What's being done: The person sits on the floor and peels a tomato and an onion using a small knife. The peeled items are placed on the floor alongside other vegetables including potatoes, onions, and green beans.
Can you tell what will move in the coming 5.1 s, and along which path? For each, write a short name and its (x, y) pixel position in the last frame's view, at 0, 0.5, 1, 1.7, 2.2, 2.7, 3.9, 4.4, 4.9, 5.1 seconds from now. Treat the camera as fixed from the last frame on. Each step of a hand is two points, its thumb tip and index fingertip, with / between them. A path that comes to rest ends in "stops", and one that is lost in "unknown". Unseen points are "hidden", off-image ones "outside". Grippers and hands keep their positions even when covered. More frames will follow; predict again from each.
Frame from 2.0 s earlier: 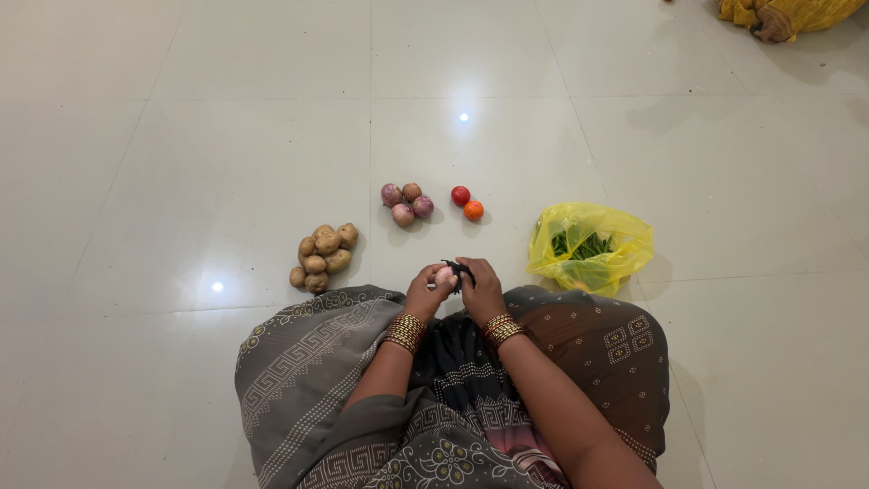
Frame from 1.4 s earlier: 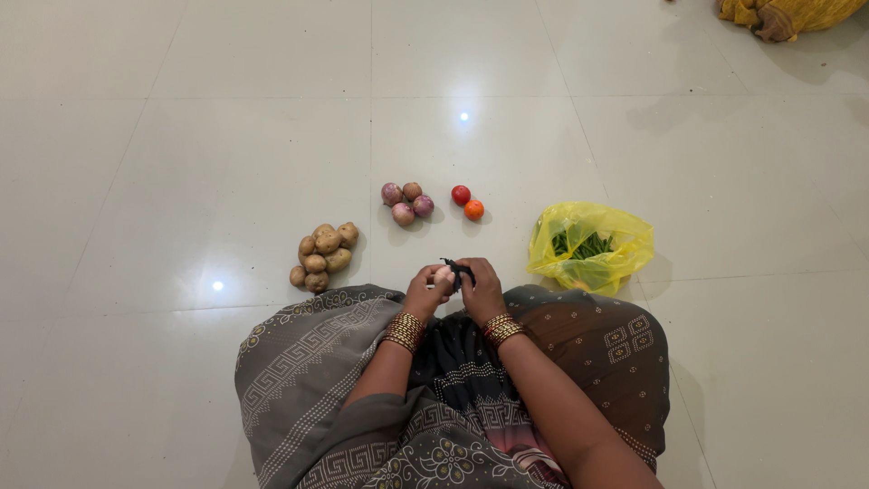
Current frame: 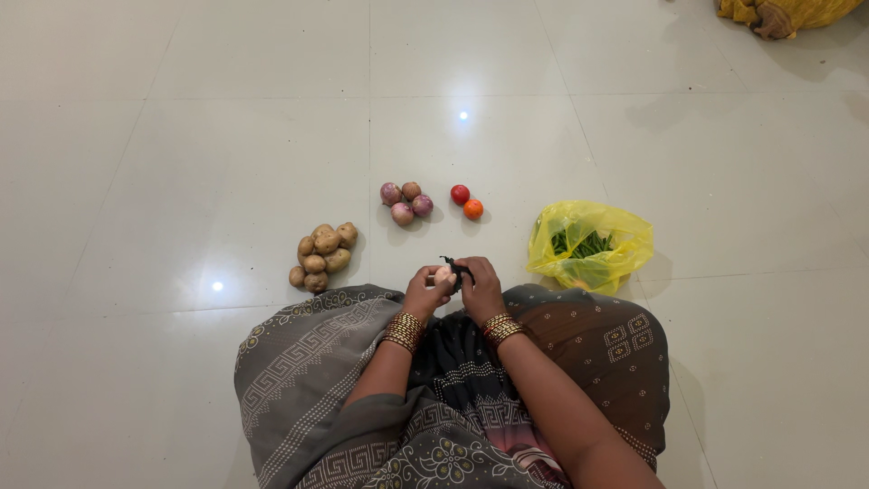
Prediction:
pale pink onion: (445, 277) (430, 270) (426, 268) (425, 269) (439, 274) (443, 276) (439, 272) (428, 267) (436, 271) (426, 268)
left hand: (452, 277)/(446, 271) (439, 267)/(432, 265) (434, 265)/(428, 263) (432, 265)/(426, 265) (445, 271)/(437, 267) (450, 274)/(441, 270) (447, 274)/(438, 264) (437, 267)/(424, 264) (445, 272)/(435, 266) (435, 267)/(425, 262)

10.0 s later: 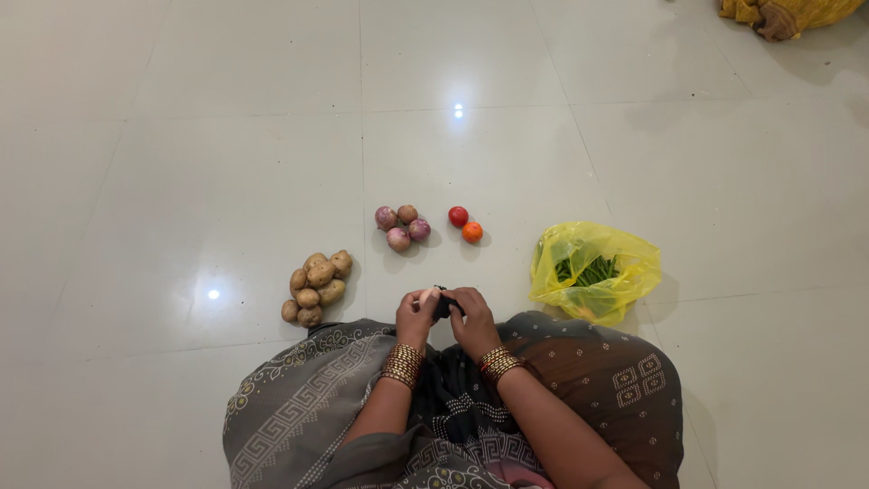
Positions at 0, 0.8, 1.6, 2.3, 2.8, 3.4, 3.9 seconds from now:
pale pink onion: (429, 297) (399, 247) (401, 222) (403, 222) (385, 231) stops
left hand: (435, 292)/(431, 294) (417, 255)/(394, 236) (404, 243)/(402, 215) (403, 243)/(405, 218) (390, 225)/(386, 205) (369, 300)/(355, 279) (331, 279)/(314, 269)
right hand: (454, 307)/(446, 291) (443, 339)/(455, 291) (444, 342)/(457, 292) (443, 343)/(456, 293) (445, 346)/(454, 296) (446, 336)/(451, 300) (600, 247)/(614, 249)

